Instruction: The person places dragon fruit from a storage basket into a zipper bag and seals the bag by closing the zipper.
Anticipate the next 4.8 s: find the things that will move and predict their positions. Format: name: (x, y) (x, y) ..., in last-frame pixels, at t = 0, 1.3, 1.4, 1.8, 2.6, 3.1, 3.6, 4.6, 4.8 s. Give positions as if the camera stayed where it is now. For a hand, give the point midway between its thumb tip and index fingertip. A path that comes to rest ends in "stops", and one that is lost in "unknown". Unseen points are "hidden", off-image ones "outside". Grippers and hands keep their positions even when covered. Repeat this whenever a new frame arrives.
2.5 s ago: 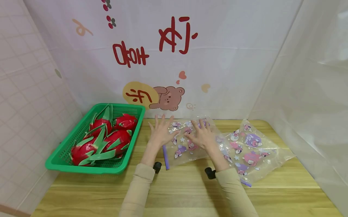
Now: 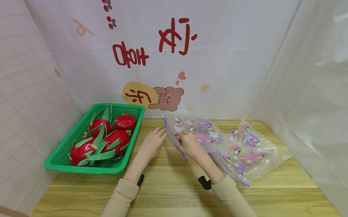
clear printed zipper bag with purple seal: (195, 134) (187, 134) (186, 134) (184, 134) stops
left hand: (166, 136) (168, 145) (168, 146) (170, 153) (171, 152) (171, 152) (171, 153) (125, 145) (124, 149)
right hand: (177, 139) (192, 140) (192, 138) (199, 128) (197, 128) (197, 129) (194, 129) stops

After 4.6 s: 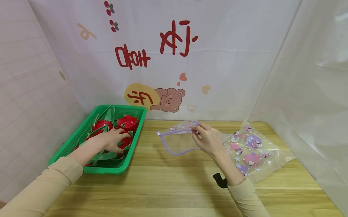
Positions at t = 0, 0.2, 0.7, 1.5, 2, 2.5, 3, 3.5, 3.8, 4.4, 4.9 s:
clear printed zipper bag with purple seal: (182, 136) (183, 136) (183, 136) (183, 136) (183, 136) (184, 136) (184, 135) (187, 134) (187, 130) stops
red dragon fruit: (122, 143) (121, 142) (121, 142) (122, 134) (124, 129) (142, 129) (157, 135) (170, 138) (175, 142) (177, 145) (176, 145)
left hand: (127, 146) (126, 150) (127, 147) (128, 140) (129, 136) (149, 138) (164, 143) (175, 149) (178, 151) (181, 154) (181, 153)

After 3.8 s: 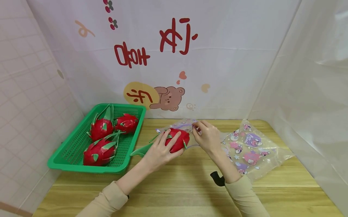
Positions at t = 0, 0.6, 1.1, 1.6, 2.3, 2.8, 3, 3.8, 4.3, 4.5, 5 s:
red dragon fruit: (176, 140) (177, 144) (176, 144) (176, 147) (181, 149) (181, 149) (181, 147) (182, 144) (182, 142) (179, 142) (176, 144)
left hand: (178, 150) (181, 153) (181, 151) (180, 156) (182, 161) (179, 157) (179, 154) stops
right hand: (194, 127) (192, 128) (189, 133) (191, 136) (195, 136) (194, 136) (195, 137) (192, 135) (192, 135) (191, 135) (188, 138)

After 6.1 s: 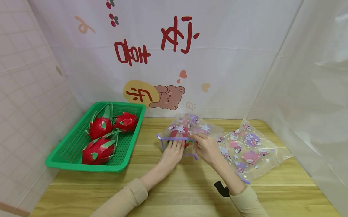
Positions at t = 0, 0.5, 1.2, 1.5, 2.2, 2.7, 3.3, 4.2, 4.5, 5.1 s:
red dragon fruit: (179, 137) (181, 135) (181, 132) (182, 131) (182, 128) (182, 125) stops
left hand: (180, 151) (178, 149) (181, 146) (181, 144) (181, 146) (181, 144) (180, 139) (180, 141) (180, 144) (178, 154)
right hand: (193, 141) (197, 134) (196, 133) (196, 132) (197, 131) (197, 131) (200, 136) (199, 132) stops

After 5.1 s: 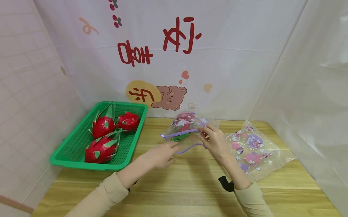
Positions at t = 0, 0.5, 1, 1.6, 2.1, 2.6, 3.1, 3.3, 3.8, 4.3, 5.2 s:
red dragon fruit: (129, 121) (129, 121) (131, 122) (130, 122) (130, 122) (130, 120) (130, 116) (129, 114) (135, 111) (141, 115) (165, 146)
left hand: (179, 154) (148, 120) (136, 122) (134, 123) (135, 122) (135, 121) (134, 121) (133, 118) (136, 117) (143, 120) (165, 153)

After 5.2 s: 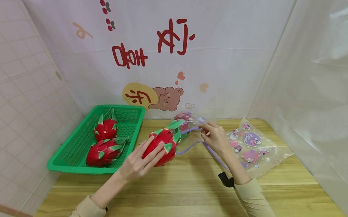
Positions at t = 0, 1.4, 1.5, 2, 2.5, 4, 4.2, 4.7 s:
red dragon fruit: (160, 147) (177, 150) (177, 147) (180, 143) (182, 145) (187, 146) stops
left hand: (162, 154) (180, 157) (180, 155) (182, 151) (186, 152) (191, 149) stops
right hand: (202, 130) (197, 130) (197, 131) (196, 132) (197, 130) (205, 132) (204, 132) (207, 136)

